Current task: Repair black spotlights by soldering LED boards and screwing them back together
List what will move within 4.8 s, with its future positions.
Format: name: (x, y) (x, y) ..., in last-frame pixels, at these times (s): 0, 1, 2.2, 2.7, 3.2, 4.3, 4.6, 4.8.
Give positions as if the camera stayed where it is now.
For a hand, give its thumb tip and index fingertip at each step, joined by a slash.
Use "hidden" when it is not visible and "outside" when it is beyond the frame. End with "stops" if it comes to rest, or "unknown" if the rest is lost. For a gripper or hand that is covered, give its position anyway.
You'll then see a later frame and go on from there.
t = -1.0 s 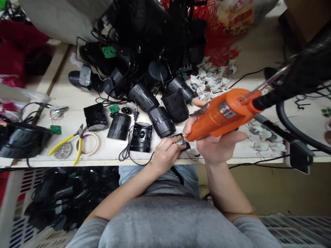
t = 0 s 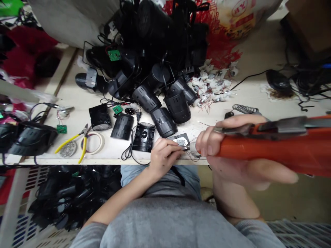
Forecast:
orange electric screwdriver: (274, 148) (283, 187) hidden hidden hidden (295, 76) stops
white LED board on black plate: (180, 142) (179, 146) (177, 145) (177, 145) (179, 148) (185, 149) (185, 148) (187, 144)
left hand: (184, 150)/(180, 149) (180, 154)/(171, 157) (178, 150)/(178, 141) (176, 148)/(178, 140) (181, 151)/(177, 140) (182, 149)/(187, 143) (181, 146)/(187, 141) (183, 143)/(187, 140)

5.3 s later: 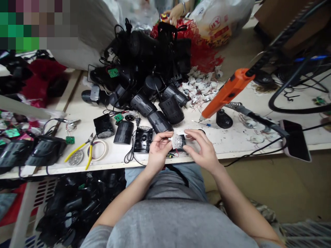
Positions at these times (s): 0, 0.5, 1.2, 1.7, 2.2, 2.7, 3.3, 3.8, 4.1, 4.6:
black and grey soldering iron: (256, 118) (256, 118) (256, 118) (257, 120) (238, 183) (221, 182) (221, 183) (220, 184) (219, 184) (217, 183)
left hand: (175, 142)/(171, 137) (168, 149)/(171, 151) (171, 156)/(178, 156) (177, 159)/(180, 155) stops
right hand: (184, 146)/(182, 135) (180, 140)/(180, 139) (189, 138)/(191, 137) (245, 107)/(243, 106) (214, 167)/(213, 165) (200, 164)/(199, 163) (199, 164)/(197, 163) stops

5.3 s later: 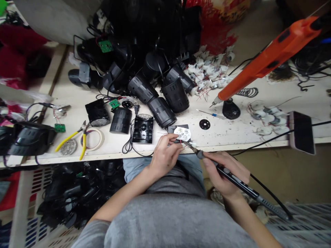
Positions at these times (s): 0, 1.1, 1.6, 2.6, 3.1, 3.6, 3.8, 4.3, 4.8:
black and grey soldering iron: (233, 178) (231, 183) (229, 184) (245, 182) (269, 157) (288, 137) (295, 130) (203, 149) (201, 148)
left hand: (182, 148)/(182, 147) (181, 148)/(182, 148) (181, 149)/(181, 149) (179, 151)/(178, 151) (164, 141)/(162, 133) (173, 135)/(166, 131) (173, 134)/(170, 133) (176, 140)/(175, 139) (180, 142)/(179, 143)
right hand: (206, 156)/(204, 156) (203, 159)/(201, 157) (201, 160)/(200, 159) (218, 163)/(222, 154) unknown

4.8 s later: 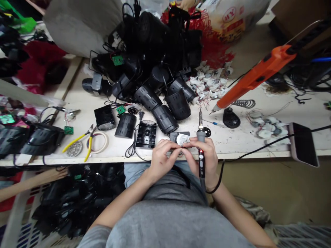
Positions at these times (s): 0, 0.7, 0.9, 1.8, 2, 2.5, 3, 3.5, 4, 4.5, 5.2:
black and grey soldering iron: (201, 154) (201, 155) (210, 161) (259, 150) (258, 151) (257, 151) (260, 150) (261, 151) (261, 150) (263, 148) (273, 145)
left hand: (181, 148)/(181, 149) (181, 147)/(181, 149) (181, 148)/(180, 150) (186, 160)/(189, 159) (184, 158)/(187, 158) stops
right hand: (186, 149)/(189, 144) (188, 148)/(191, 145) (196, 153)/(196, 148) (245, 135)/(244, 129) (244, 135)/(243, 129) (242, 135)/(241, 129) (245, 135)/(244, 130) (246, 135)/(245, 130) (246, 134)/(244, 130) (249, 134)/(248, 131) (261, 133)/(258, 131)

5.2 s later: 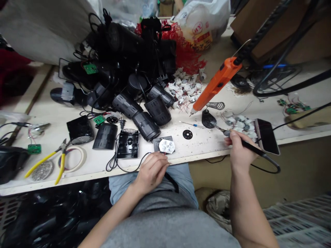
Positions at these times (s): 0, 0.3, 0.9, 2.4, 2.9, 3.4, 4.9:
black and grey soldering iron: (243, 142) (248, 142) (246, 139) (243, 163) (225, 193) (223, 195) (213, 189)
left hand: (167, 165)/(169, 164) (167, 164)/(170, 164) (167, 165)/(170, 164) (163, 156)/(162, 158) (163, 156)/(164, 158) (164, 155)/(164, 156) (163, 152)/(163, 157)
right hand: (232, 132)/(230, 130) (239, 133)/(236, 132) (246, 133)/(240, 134) (227, 147)/(228, 142) (204, 176)/(202, 172) (203, 179)/(200, 177) (193, 174)/(190, 171)

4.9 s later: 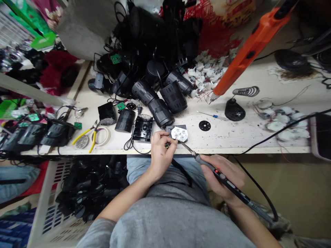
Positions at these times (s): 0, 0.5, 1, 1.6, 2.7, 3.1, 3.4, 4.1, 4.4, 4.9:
black and grey soldering iron: (225, 180) (221, 178) (220, 178) (226, 182) (231, 185) (228, 185) (228, 183) (224, 179) (222, 178) (221, 178)
right hand: (203, 162)/(199, 158) (200, 161)/(197, 157) (200, 161)/(196, 157) (205, 164)/(201, 160) (210, 167)/(206, 163) (209, 167)/(204, 163) (209, 166)/(204, 162) (204, 163)/(199, 158) stops

